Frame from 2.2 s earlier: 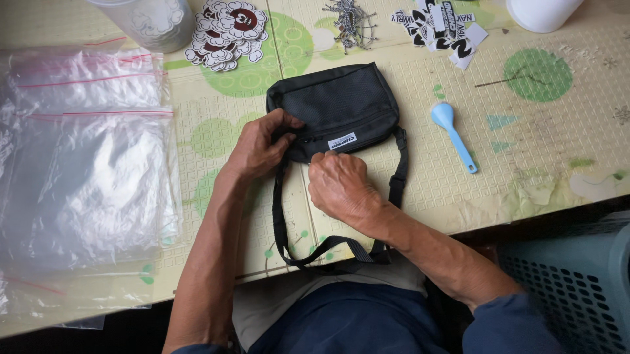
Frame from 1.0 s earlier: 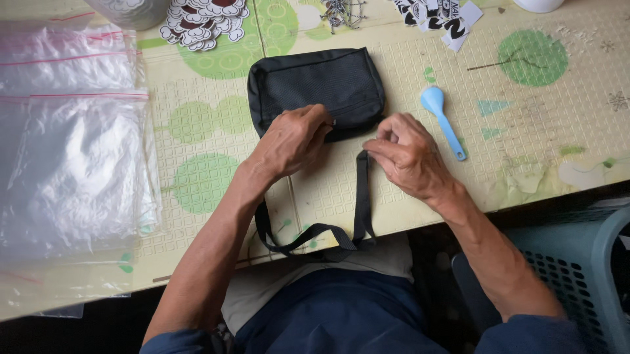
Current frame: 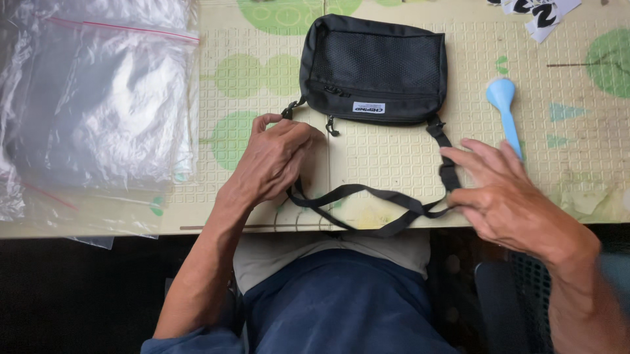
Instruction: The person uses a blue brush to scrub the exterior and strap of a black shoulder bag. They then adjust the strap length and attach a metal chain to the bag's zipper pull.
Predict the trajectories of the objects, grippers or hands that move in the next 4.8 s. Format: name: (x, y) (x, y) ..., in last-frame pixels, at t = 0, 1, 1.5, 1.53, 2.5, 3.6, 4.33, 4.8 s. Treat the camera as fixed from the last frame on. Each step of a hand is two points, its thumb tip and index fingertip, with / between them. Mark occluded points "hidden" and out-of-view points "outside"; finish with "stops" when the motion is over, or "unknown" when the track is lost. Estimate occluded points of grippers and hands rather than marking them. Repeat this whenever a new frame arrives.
left hand: (298, 145)/(308, 150) (283, 102)/(274, 97) (308, 127)/(314, 117) (304, 124)/(311, 114) (281, 132)/(217, 103) (303, 153)/(316, 147) (277, 172)/(272, 173) (272, 121)/(251, 96)
right hand: (459, 214)/(448, 210) (324, 178)/(318, 175) (330, 168)/(323, 154) (332, 171)/(324, 158) (369, 180)/(363, 180) (399, 159)/(396, 145) (407, 154)/(397, 151) (406, 156)/(396, 161)

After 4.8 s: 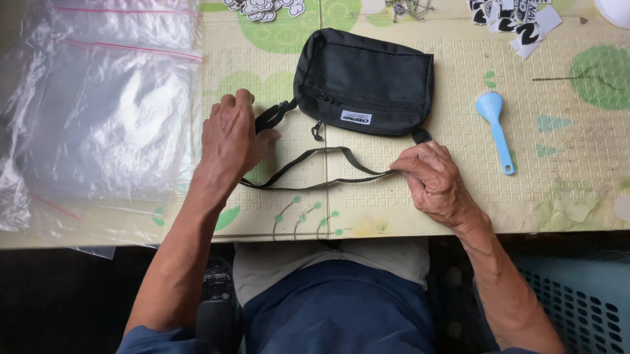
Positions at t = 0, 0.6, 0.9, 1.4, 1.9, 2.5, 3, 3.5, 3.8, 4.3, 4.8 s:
black shoulder bag with strap: (364, 84) (341, 85) (329, 86) (336, 83) (333, 83) (334, 82) (335, 80) (333, 84) (326, 94) (318, 91) (318, 96)
left hand: (271, 133)/(251, 109) (225, 97)/(224, 87) (209, 81)/(210, 77) (222, 78)/(225, 75) (246, 91)/(253, 90) (253, 91)/(249, 86) (247, 101)/(242, 92) (218, 118)/(212, 104) (218, 113)/(217, 96) (200, 112)/(209, 93) (216, 105)/(220, 95)
right hand: (400, 166)/(391, 171) (431, 174)/(424, 179) (442, 177)/(434, 179) (403, 173)/(412, 153) (331, 118)/(329, 96) (330, 119)/(328, 94) (336, 116)/(334, 94) (396, 193)/(402, 184) (402, 189)/(405, 188) (404, 193)/(419, 192) (405, 192)/(414, 191)

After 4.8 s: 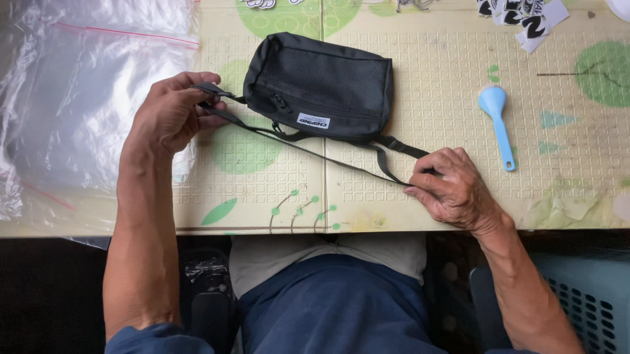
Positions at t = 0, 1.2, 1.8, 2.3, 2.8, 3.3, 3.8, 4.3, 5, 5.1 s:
black shoulder bag with strap: (319, 87) (323, 91) (328, 88) (333, 86) (330, 89) (328, 86) (329, 88) (327, 89) (332, 102) (332, 102)
left hand: (214, 93)/(218, 84) (193, 103)/(198, 94) (164, 77)/(175, 70) (160, 89)/(170, 73) (145, 96)/(142, 78) (157, 92)/(145, 68) (263, 140)/(271, 131) (235, 136)/(256, 127) (236, 132)/(250, 125) (242, 131)/(245, 129)
right hand: (405, 187)/(413, 187) (407, 186)/(418, 188) (408, 185)/(418, 183) (409, 185)/(419, 182) (410, 187)/(416, 178) (393, 172)/(400, 157) (398, 182)/(394, 183) (426, 192)/(419, 193) (476, 214)/(468, 209) (473, 214)/(466, 205)

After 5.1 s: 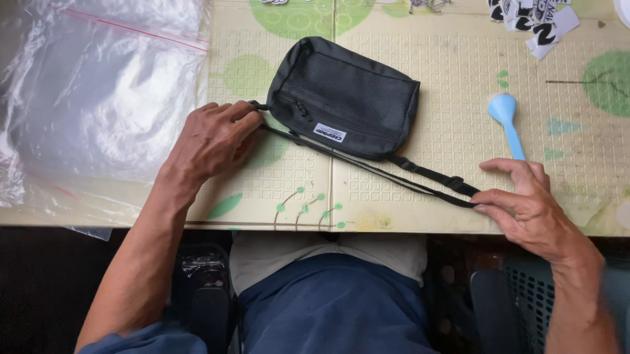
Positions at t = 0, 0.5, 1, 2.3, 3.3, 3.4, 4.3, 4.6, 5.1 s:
black shoulder bag with strap: (344, 99) (344, 100) (342, 102) (348, 88) (356, 90) (356, 90) (360, 84) stops
left hand: (253, 125)/(256, 123) (243, 148)/(252, 148) (258, 160)/(266, 154) (340, 137)/(341, 139) (350, 118)/(346, 126) (350, 117)/(348, 130) (362, 148)/(364, 137) (348, 125)/(348, 129) (356, 136)/(359, 105)
right hand: (480, 216)/(473, 207) (474, 172)/(466, 166) (383, 187)/(373, 178) (352, 121)/(352, 126) (365, 119)/(353, 113) (367, 119)/(356, 112) (368, 121)/(359, 115) (357, 125)/(344, 127) (371, 123)/(370, 113)

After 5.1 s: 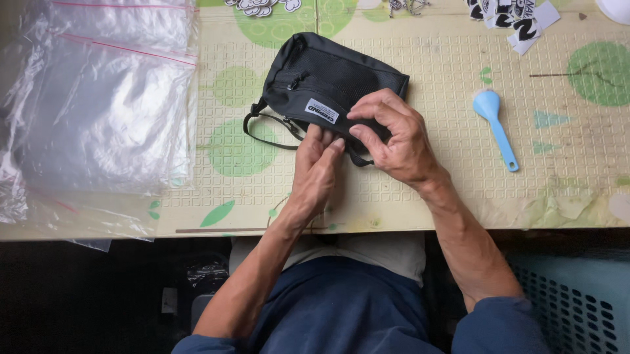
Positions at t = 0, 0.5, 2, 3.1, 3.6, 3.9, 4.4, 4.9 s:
black shoulder bag with strap: (336, 88) (339, 85) (341, 83) (341, 84) (342, 83) (353, 92) (349, 94) (347, 99)
left hand: (340, 139)/(342, 109) (336, 144)/(348, 103) (343, 142)/(360, 137) (358, 140)/(368, 144) (375, 104)/(364, 129) (397, 111)/(399, 111) (389, 172)/(382, 154) (285, 139)/(299, 131)
right hand: (350, 126)/(348, 116) (355, 135)/(359, 115) (367, 151)/(378, 152) (372, 135)/(371, 129) (366, 137)/(393, 66) (382, 145)/(395, 63) (375, 153)/(389, 77) (327, 154)/(325, 153)

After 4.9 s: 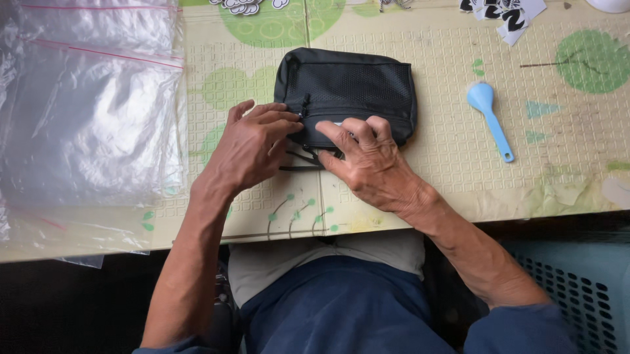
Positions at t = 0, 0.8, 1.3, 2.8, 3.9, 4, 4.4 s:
left hand: (284, 143)/(297, 134) (291, 148)/(296, 146) (290, 151)/(293, 150) (311, 148)/(305, 141) (336, 151)/(330, 148) (335, 151)/(330, 149) (326, 144)/(324, 145)
right hand: (329, 157)/(327, 156) (379, 147)/(389, 150) (320, 150)/(333, 152) (356, 150)/(366, 153) (347, 148)/(354, 153) (344, 144)/(352, 150) (376, 148)/(382, 144)

